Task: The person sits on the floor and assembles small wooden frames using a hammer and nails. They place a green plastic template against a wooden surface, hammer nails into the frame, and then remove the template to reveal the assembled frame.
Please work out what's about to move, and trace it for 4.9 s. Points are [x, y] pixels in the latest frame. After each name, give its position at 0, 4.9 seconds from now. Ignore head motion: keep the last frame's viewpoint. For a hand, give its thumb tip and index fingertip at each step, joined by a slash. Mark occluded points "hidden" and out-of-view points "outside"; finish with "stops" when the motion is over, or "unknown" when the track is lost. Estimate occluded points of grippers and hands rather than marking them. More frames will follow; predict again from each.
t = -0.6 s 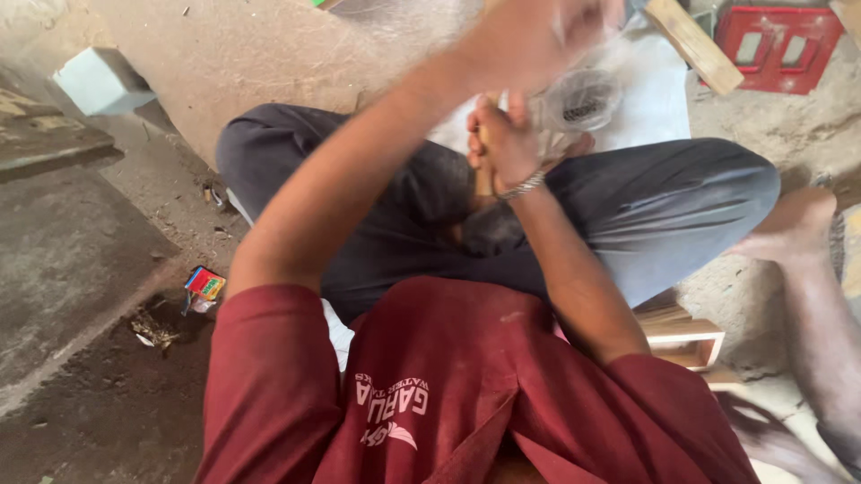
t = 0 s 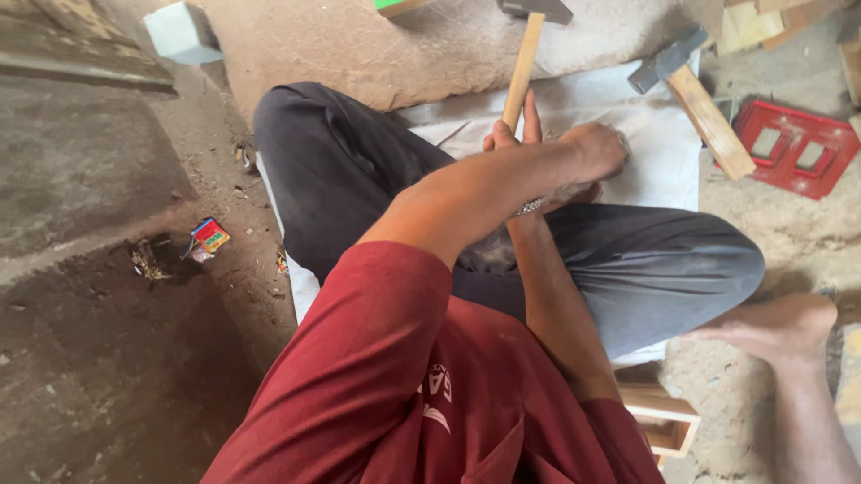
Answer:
small hammer with long wooden handle: [519, 81] outside
right hand: [500, 126]/[534, 95] [406, 57]/[407, 7]

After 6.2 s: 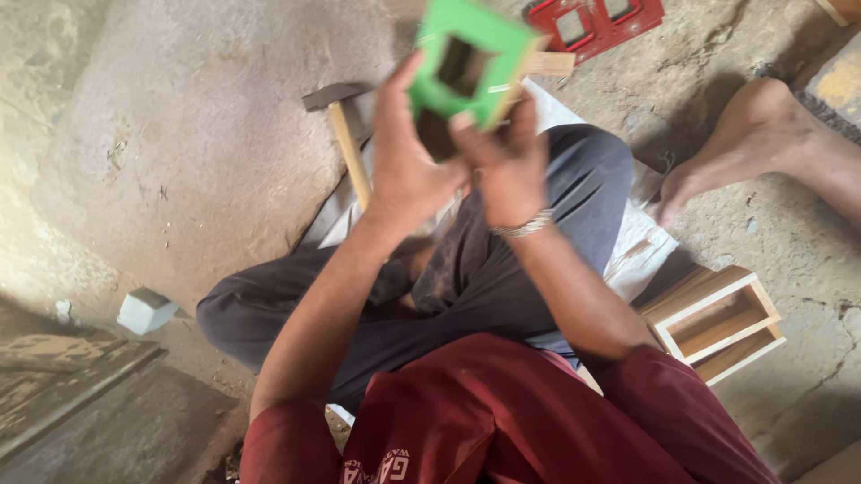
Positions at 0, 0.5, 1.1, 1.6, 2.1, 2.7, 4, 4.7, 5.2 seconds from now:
wooden box with green faceplate: [471, 74] hidden hidden hidden hidden [735, 20] hidden hidden [606, 2]
plain wooden frame: [710, 313] [710, 313] [710, 313] [710, 313] [710, 313] [710, 313] [710, 313] [727, 273] [515, 131]
stack of red faceplates: [595, 19] [595, 19] [598, 32] [589, 47] [605, 50] stops
left hand: [494, 146]/[414, 55] [524, 152]/[510, 117] [475, 170]/[463, 161] [452, 179]/[444, 167] [417, 193]/[409, 182] [421, 192]/[413, 182] [326, 168]/[325, 165] [334, 171]/[330, 165] [476, 233]/[410, 114]
right hand: [463, 125]/[494, 82] outside [634, 22]/[648, 12] [625, 46]/[667, 24] outside [757, 20]/[751, 16] [752, 214]/[770, 203] [742, 280]/[757, 285] [525, 148]/[508, 130]

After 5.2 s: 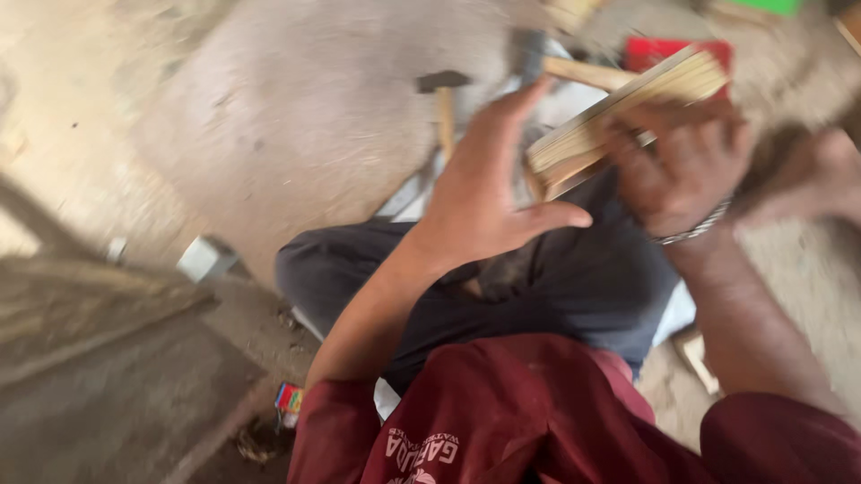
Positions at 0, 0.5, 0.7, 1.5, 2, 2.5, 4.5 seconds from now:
small hammer with long wooden handle: [445, 121] [445, 121] [447, 153] [381, 132] [452, 193] [378, 186] [431, 167]
plain wooden frame: [626, 121] [351, 120] [336, 130] [336, 132] [339, 142] [368, 109] [356, 168]
left hand: [565, 219]/[526, 99] [353, 165]/[323, 113] [353, 170]/[301, 115] [325, 160]/[310, 140] [338, 189]/[304, 172] [361, 163]/[336, 144] [314, 182]/[304, 185]
right hand: [621, 142]/[608, 124] [452, 178]/[483, 139] [449, 182]/[457, 171] [416, 179]/[398, 132] [472, 231]/[465, 188] [420, 221]/[394, 184] [620, 57]/[637, 43]

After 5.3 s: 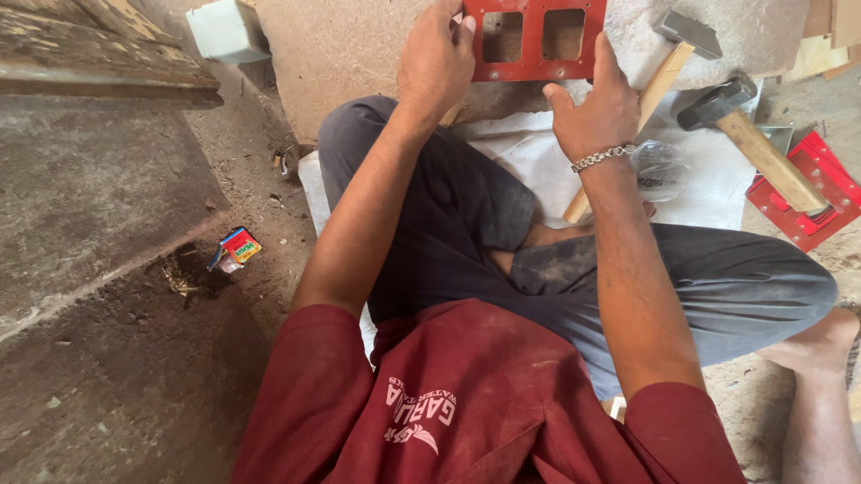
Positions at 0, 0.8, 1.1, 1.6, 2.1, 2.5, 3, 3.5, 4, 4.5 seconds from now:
small hammer with long wooden handle: [650, 105] [650, 105] [650, 105] [650, 105] [650, 105] [662, 110] [629, 99] [650, 83] [684, 97] [683, 90]
plain wooden frame: [533, 43] [536, 27] [536, 17] [530, 21] [541, 12] stops
red faceplate with two openings: [533, 36] [536, 20] [537, 10] [530, 11] [516, 1] stops
left hand: [469, 22]/[463, 10] [478, 51]/[482, 10] [488, 50]/[488, 10] [495, 38]/[473, 6] unknown
right hand: [549, 93]/[608, 32] [592, 50]/[599, 24] [575, 53]/[604, 17] [551, 49]/[574, 2] [591, 109]/[641, 75] [568, 176]/[617, 152] [544, 163]/[565, 145] [545, 163]/[560, 152] [584, 161]/[596, 152] [581, 156]/[596, 145]

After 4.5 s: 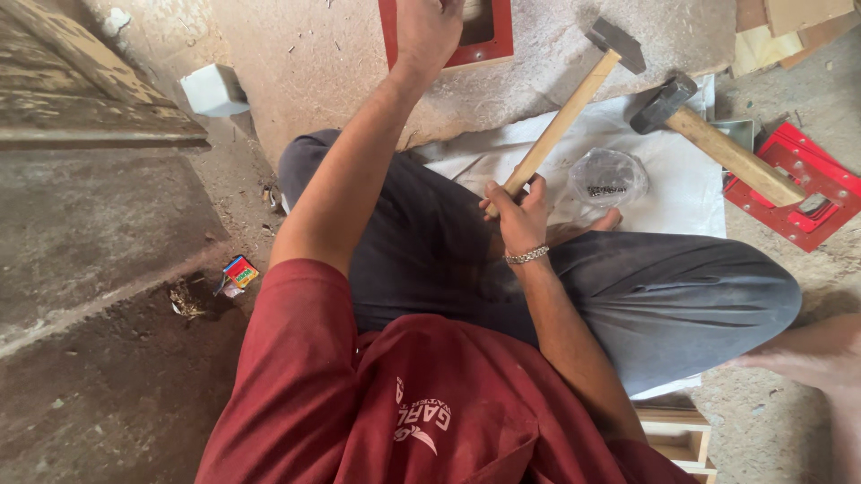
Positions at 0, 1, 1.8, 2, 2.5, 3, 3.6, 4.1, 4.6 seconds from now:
small hammer with long wooden handle: [565, 118] [546, 118] [483, 59] [480, 60] [498, 55] [544, 31] [556, 8] [504, 78] [529, 171]
plain wooden frame: [449, 32] [430, 41] [419, 48] [415, 49] [413, 49] [404, 49] [389, 49] [389, 57] [447, 77]
red faceplate with two openings: [447, 24] [434, 36] [422, 44] [418, 44] [415, 45] [405, 45] [387, 46] [384, 53] [444, 70]
left hand: outside [459, 1]/[453, 1] [455, 5]/[447, 15] [455, 5]/[445, 14] [455, 10]/[445, 16] [445, 12]/[444, 24] [443, 14]/[439, 13] [447, 20]/[443, 17] [640, 152]/[634, 144]
right hand: [492, 184]/[511, 174] [517, 164]/[547, 131] [478, 129]/[498, 77] [478, 128]/[498, 76] [485, 125]/[506, 73] [520, 89]/[566, 30] [508, 102]/[542, 61] [491, 151]/[515, 104] [517, 182]/[538, 156]

